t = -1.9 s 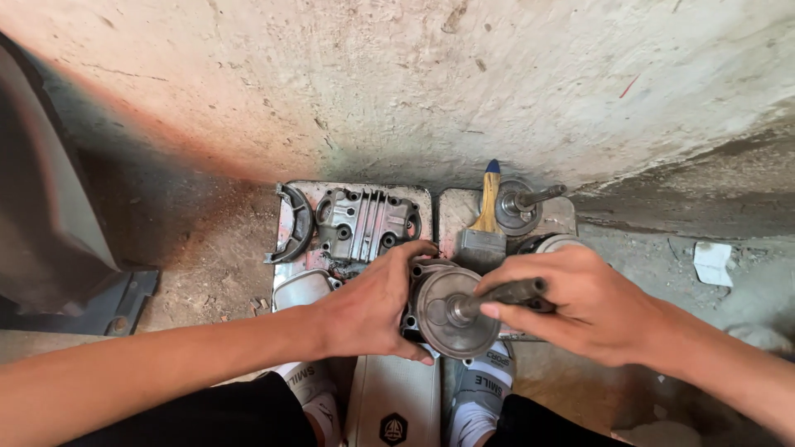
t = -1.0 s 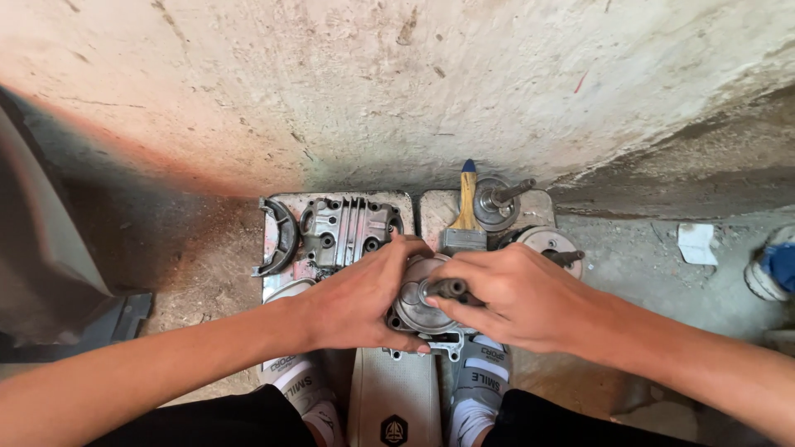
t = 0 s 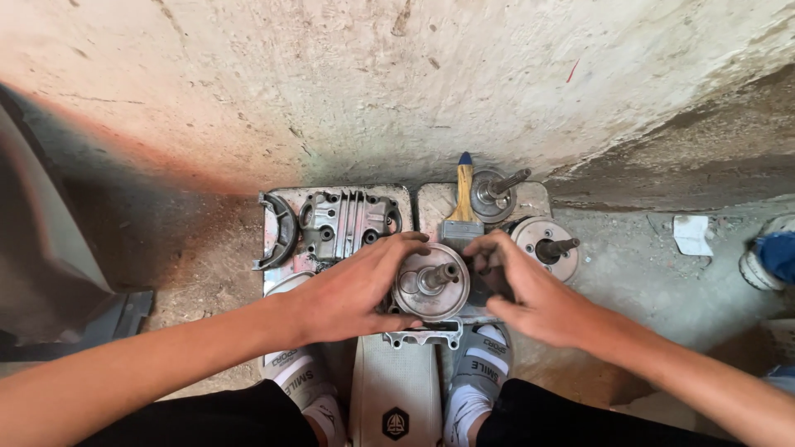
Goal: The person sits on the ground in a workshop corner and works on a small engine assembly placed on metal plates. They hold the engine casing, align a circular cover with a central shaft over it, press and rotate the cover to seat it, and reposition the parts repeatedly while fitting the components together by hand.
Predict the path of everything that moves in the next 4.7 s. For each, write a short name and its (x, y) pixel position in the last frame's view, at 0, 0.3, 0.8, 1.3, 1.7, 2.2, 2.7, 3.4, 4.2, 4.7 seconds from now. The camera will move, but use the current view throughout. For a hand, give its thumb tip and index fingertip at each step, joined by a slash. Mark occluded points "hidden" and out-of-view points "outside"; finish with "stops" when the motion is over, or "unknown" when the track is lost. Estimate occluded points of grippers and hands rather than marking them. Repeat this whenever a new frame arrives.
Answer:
small piece of sandpaper: (492, 281) (502, 261) (464, 269) (455, 279) (459, 281) (471, 245) (453, 254) (441, 249) (461, 267) (461, 273)
left hand: (416, 329)/(423, 247) (403, 328)/(420, 267) (391, 337)/(416, 295) (390, 327)/(414, 285) (394, 324)/(420, 285) stops
right hand: (493, 300)/(470, 253) (493, 278)/(492, 245) (472, 320)/(461, 304) (479, 307)/(457, 287) (480, 308)/(458, 290) (485, 262)/(483, 231) (480, 268)/(452, 244) (466, 293)/(440, 241) (461, 290)/(453, 252) (463, 286)/(448, 253)

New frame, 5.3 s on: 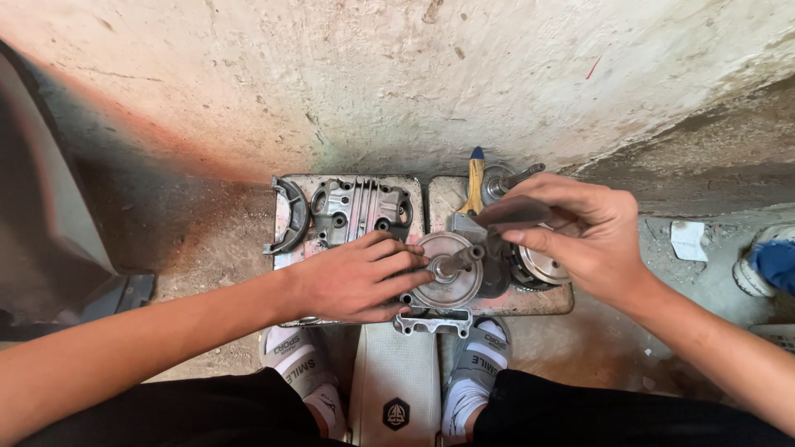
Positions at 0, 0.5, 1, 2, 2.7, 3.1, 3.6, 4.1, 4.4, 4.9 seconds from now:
metal disc with central shaft: (445, 268) (441, 268) (439, 271) (444, 274) (424, 280) (404, 264) (411, 274) (420, 278) (417, 290) (422, 292)
small piece of sandpaper: (512, 214) (469, 250) (479, 266) (475, 271) (449, 278) (436, 282) (438, 275) (428, 312) (434, 298) (434, 293)
left hand: (406, 312)/(430, 275) (414, 309)/(415, 279) (426, 286)/(430, 250) (460, 279)/(458, 253) (424, 271)/(455, 252) (417, 236)/(437, 224) (437, 253)/(454, 232) (437, 243)/(451, 223) (451, 267)/(461, 243) (445, 280)/(467, 252)
right hand: (509, 235)/(497, 209) (498, 278)/(470, 243) (473, 314)/(467, 271) (480, 308)/(461, 271) (487, 309)/(460, 278) (474, 306)/(447, 280) (473, 290)/(451, 269) (467, 329)/(443, 311) (473, 308)/(452, 292) (474, 308)/(448, 290)

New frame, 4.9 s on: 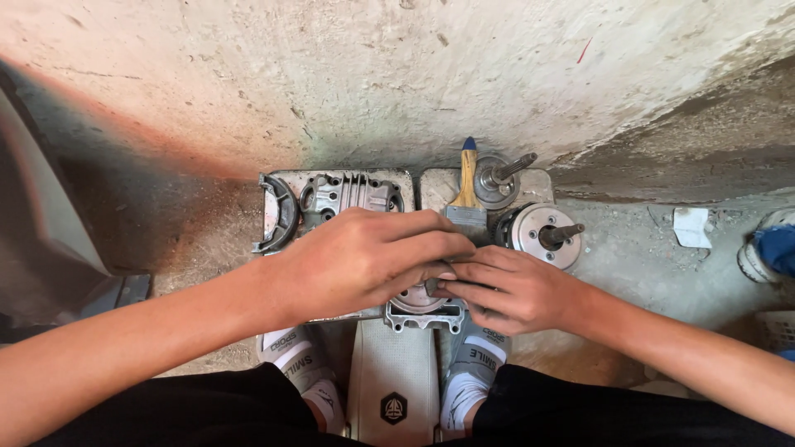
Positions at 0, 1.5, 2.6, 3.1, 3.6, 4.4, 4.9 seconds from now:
metal disc with central shaft: (419, 291) (422, 287) (417, 287) (420, 271) stops
left hand: (443, 278)/(465, 249) (438, 276)/(460, 244) (437, 273)/(463, 241) (405, 284)/(439, 214) (405, 294)/(445, 222) (409, 288)/(436, 233) (414, 290)/(438, 220)
right hand: (473, 301)/(446, 284) (471, 307)/(445, 285) (466, 321)/(438, 296) (468, 312)/(443, 290) (472, 311)/(446, 291) (469, 298)/(442, 276) (463, 297)/(435, 274)

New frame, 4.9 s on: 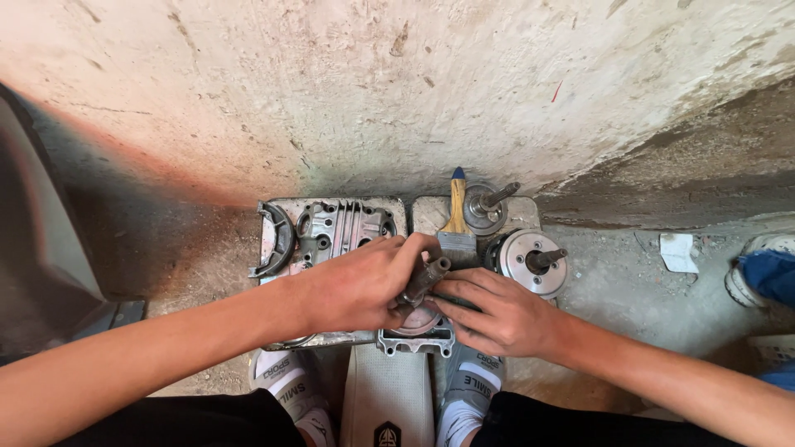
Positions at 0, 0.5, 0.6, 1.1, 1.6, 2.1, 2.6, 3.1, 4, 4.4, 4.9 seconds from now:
small piece of sandpaper: hidden hidden hidden hidden hidden hidden hidden (435, 299) hidden hidden (421, 312)
left hand: (410, 313)/(432, 248) (405, 315)/(417, 262) (404, 312)/(419, 260) (417, 322)/(429, 257) (414, 319)/(421, 260) (410, 314)/(428, 253) (420, 318)/(422, 259) (403, 305)/(425, 255) (419, 287)/(432, 239) (371, 332)/(393, 273) (371, 325)/(394, 284)

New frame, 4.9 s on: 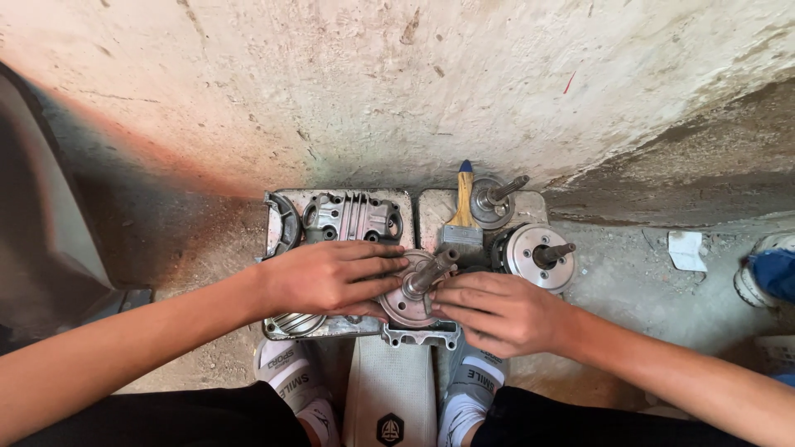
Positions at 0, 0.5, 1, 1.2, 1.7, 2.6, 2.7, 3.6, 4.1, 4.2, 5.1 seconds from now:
small piece of sandpaper: (429, 304) (427, 305) (435, 292) (430, 296) (426, 311) (425, 309) (424, 309) (431, 304) (432, 304) (438, 290) (439, 288)
right hand: (465, 323)/(439, 306) (464, 319)/(439, 306) (463, 302)/(442, 289) (461, 311)/(437, 296) (462, 332)/(438, 317) (460, 330)/(438, 315) (460, 332)/(435, 315) (464, 324)/(440, 307) (463, 316)/(440, 305) (468, 305)/(446, 288) (465, 306)/(446, 285)

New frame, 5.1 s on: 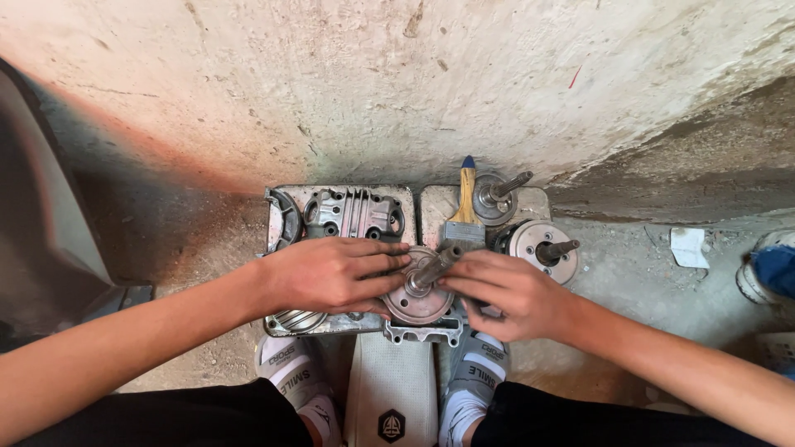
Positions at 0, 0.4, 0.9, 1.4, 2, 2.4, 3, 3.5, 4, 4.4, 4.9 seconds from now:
small piece of sandpaper: (441, 284) (437, 292) (438, 287) (444, 280) (433, 297) (439, 284) (434, 306) (432, 302) (439, 291) stops
left hand: (383, 316)/(401, 274) (384, 316)/(402, 274) (383, 317)/(402, 275) (384, 316)/(402, 274) (383, 316)/(401, 274) (383, 316)/(400, 274) (383, 318)/(400, 276) (384, 317)/(400, 275) (382, 315)/(395, 288) (382, 317)/(403, 289) (381, 318)/(401, 291)
right hand: (467, 302)/(448, 281) (465, 309)/(443, 292) (465, 309)/(446, 285) (468, 309)/(450, 278) (468, 337)/(444, 303) (469, 316)/(446, 288) (470, 338)/(446, 311) (465, 332)/(444, 309) (466, 309)/(446, 292) (465, 322)/(446, 301) (465, 317)/(447, 300)

